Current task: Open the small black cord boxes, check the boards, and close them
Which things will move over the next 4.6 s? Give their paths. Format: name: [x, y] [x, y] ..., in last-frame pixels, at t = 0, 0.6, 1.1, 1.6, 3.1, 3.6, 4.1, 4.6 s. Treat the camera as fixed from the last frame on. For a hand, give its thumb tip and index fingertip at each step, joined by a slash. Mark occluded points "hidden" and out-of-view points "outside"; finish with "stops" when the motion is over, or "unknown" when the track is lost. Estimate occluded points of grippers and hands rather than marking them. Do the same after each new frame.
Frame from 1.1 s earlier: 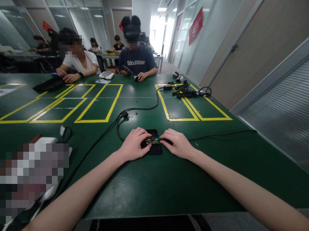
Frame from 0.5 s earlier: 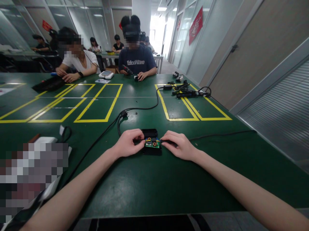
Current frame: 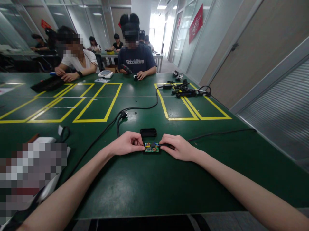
black plastic box lid: [148, 132] [148, 132] [148, 132] [148, 132] [152, 138] [152, 138] [154, 141] [153, 145]
left hand: [147, 151]/[141, 149] [146, 149]/[141, 150] [142, 146]/[140, 149] [141, 143]/[139, 147] [152, 155]/[153, 145] [151, 155]/[152, 146] [150, 153]/[149, 144] [151, 154]/[151, 147]
right hand: [161, 148]/[160, 148] [161, 151]/[162, 148] [159, 150]/[162, 148] [159, 146]/[161, 146] [159, 141]/[156, 137] [159, 140]/[153, 137] [160, 144]/[155, 142] [160, 151]/[155, 145]

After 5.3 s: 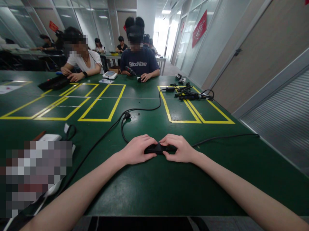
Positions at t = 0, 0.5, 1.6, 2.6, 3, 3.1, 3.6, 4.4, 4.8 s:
left hand: [155, 155]/[156, 148] [155, 155]/[158, 146] [154, 156]/[156, 140] [156, 151]/[154, 145] [158, 154]/[151, 150] [159, 155]/[152, 151] [159, 156]/[154, 147] [157, 152]/[152, 146] [156, 148]/[156, 142]
right hand: [164, 152]/[162, 150] [164, 152]/[161, 150] [165, 145]/[165, 145] [163, 154]/[162, 148] [161, 152]/[159, 147] [160, 153]/[157, 147] [161, 153]/[154, 145] [160, 154]/[154, 147] [160, 148]/[156, 143]

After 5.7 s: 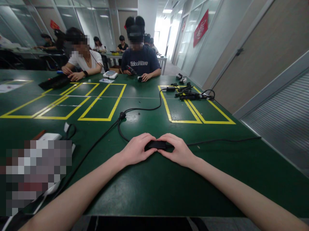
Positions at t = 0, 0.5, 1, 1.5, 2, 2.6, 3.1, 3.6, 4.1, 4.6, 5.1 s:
black cord box with circuit board: [157, 146] [162, 147] [159, 145] [167, 139] [234, 105] [214, 119] [214, 120] [217, 122] [217, 120] [217, 121] [168, 139]
left hand: [155, 149]/[156, 144] [157, 147]/[164, 145] [156, 147]/[158, 141] [157, 146]/[161, 137] [154, 145]/[158, 141] [155, 150]/[158, 148] [155, 150]/[157, 150] [155, 150]/[156, 151] [155, 150]/[156, 151] [155, 150]/[157, 151] [158, 152]/[161, 138]
right hand: [159, 149]/[157, 144] [162, 146]/[163, 142] [161, 148]/[157, 142] [167, 144]/[166, 136] [225, 107]/[237, 106] [206, 122]/[213, 119] [212, 119]/[214, 119] [221, 116]/[217, 120] [208, 122]/[215, 116] [210, 122]/[213, 120] [166, 143]/[163, 136]

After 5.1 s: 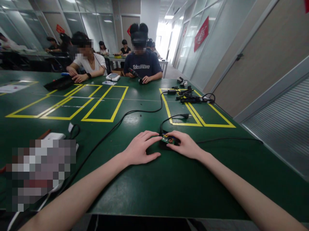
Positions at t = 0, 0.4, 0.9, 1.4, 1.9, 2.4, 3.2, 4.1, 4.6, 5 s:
black cord box with circuit board: [169, 141] [159, 151] [158, 149] [157, 148] [157, 147] [157, 153] [156, 151] [158, 152] stops
black plastic box lid: hidden hidden [154, 137] [154, 137] [154, 137] [154, 137] [154, 137] [156, 139] [158, 139] [160, 144]
left hand: [159, 153]/[162, 139] [159, 162]/[161, 142] [157, 154]/[156, 142] [151, 145]/[150, 148] [151, 144]/[148, 145] [156, 159]/[151, 151] [150, 150]/[147, 152] [154, 147]/[150, 151] [153, 146]/[155, 142] [157, 150]/[161, 142]
right hand: [167, 144]/[164, 137] [159, 155]/[155, 147] [159, 153]/[155, 146] [160, 151]/[155, 143] [164, 146]/[165, 148] [165, 150]/[166, 153] [163, 156]/[165, 153] [162, 143]/[161, 139] [161, 142]/[159, 139] [163, 147]/[162, 145]

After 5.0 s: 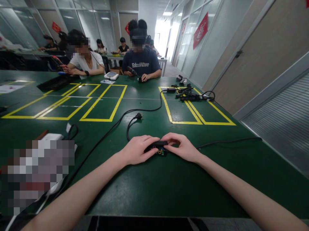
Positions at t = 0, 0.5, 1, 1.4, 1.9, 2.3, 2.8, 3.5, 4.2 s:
black cord box with circuit board: [159, 151] [159, 152] [159, 152] [162, 150] [159, 148] [160, 148] [161, 145] [161, 147] [159, 149]
left hand: [157, 149]/[161, 141] [158, 154]/[161, 148] [155, 157]/[157, 150] [158, 154]/[158, 148] [161, 149]/[159, 147] [160, 152]/[157, 145] [159, 148]/[160, 142] [158, 150]/[160, 144] [160, 145]/[159, 142]
right hand: [164, 146]/[162, 144] [164, 156]/[162, 149] [165, 157]/[160, 149] [162, 155]/[160, 148] [163, 153]/[159, 147] [162, 154]/[158, 145] [162, 148]/[159, 141] [161, 150]/[159, 144] [162, 154]/[153, 142]

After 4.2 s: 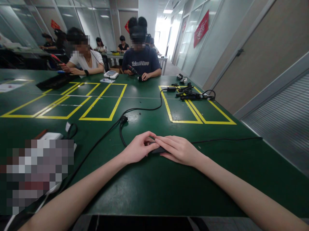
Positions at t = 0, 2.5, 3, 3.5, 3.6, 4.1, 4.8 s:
black cord box with circuit board: [158, 148] hidden [223, 120] [217, 122] [206, 123] [159, 155] [158, 147]
left hand: [160, 144]/[159, 141] [158, 153]/[161, 153] [158, 153]/[161, 154] [158, 154]/[160, 154] [158, 153]/[161, 152] [161, 161]/[161, 150] [158, 160]/[159, 137]

